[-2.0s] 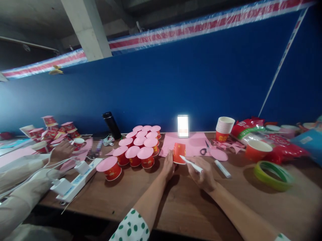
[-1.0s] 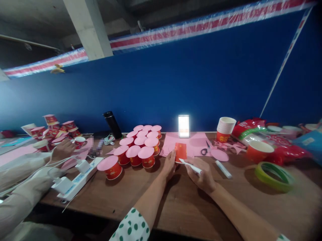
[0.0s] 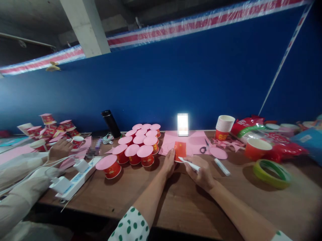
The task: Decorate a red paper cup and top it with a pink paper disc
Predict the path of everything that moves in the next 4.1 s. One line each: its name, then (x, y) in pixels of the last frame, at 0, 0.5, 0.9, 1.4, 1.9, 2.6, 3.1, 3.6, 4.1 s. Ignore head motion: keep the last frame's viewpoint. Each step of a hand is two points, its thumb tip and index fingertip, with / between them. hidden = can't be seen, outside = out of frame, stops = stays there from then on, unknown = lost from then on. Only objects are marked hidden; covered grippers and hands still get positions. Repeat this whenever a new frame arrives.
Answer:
white marker pen: (190, 164) (190, 164) (191, 163) (191, 162) (192, 162) (194, 160) (195, 158) (198, 157) (200, 155)
right hand: (187, 164)/(183, 160) (187, 163)/(183, 161) (188, 162)/(184, 161) (188, 162)/(185, 161) (189, 161)/(186, 160) (191, 159)/(188, 159) (193, 157)/(190, 158) (196, 155)/(192, 155) (198, 153)/(194, 153)

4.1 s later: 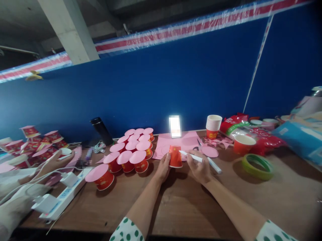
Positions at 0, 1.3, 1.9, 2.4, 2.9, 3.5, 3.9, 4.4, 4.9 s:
white marker pen: (191, 156) (191, 156) (191, 156) (191, 156) (190, 159) (186, 162) stops
right hand: (189, 154)/(186, 155) (189, 154)/(186, 155) (188, 155)/(185, 155) (189, 154)/(185, 153) (188, 157)/(184, 158) (184, 162)/(180, 160) stops

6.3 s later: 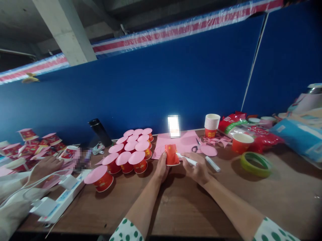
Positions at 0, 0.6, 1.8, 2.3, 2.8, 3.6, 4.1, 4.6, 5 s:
white marker pen: (187, 159) (187, 159) (188, 159) (184, 163) (183, 165) (183, 163) (184, 162) (186, 161) (186, 160)
left hand: (166, 152)/(171, 150) (166, 151)/(172, 150) (167, 151)/(172, 151) (167, 152)/(170, 150) (169, 153)/(172, 151) (168, 153)/(173, 152) (170, 153)/(175, 153) (172, 154)/(177, 153) (173, 154)/(177, 153)
right hand: (185, 158)/(181, 156) (185, 159)/(181, 158) (186, 157)/(182, 157) (181, 164)/(177, 159) (180, 164)/(175, 159) (181, 164)/(176, 158) (182, 162)/(177, 157) stops

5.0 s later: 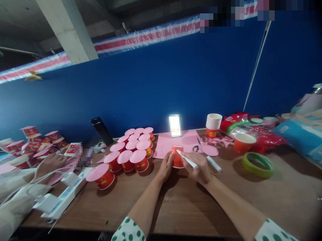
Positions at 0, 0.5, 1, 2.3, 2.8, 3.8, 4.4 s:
left hand: (175, 153)/(179, 152) (175, 153)/(179, 152) (175, 153)/(179, 153) (173, 152)/(178, 153) (173, 152)/(178, 153) (168, 152)/(175, 153) (169, 152)/(176, 153)

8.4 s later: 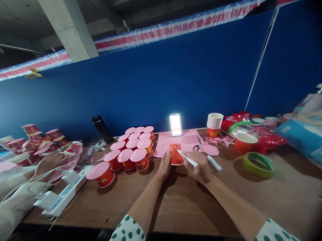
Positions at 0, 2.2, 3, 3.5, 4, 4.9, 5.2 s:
left hand: (170, 151)/(177, 153) (169, 150)/(175, 152) (168, 150)/(174, 149) (169, 151)/(175, 152) (170, 151)/(175, 153) (166, 149)/(172, 147) (167, 149)/(174, 148)

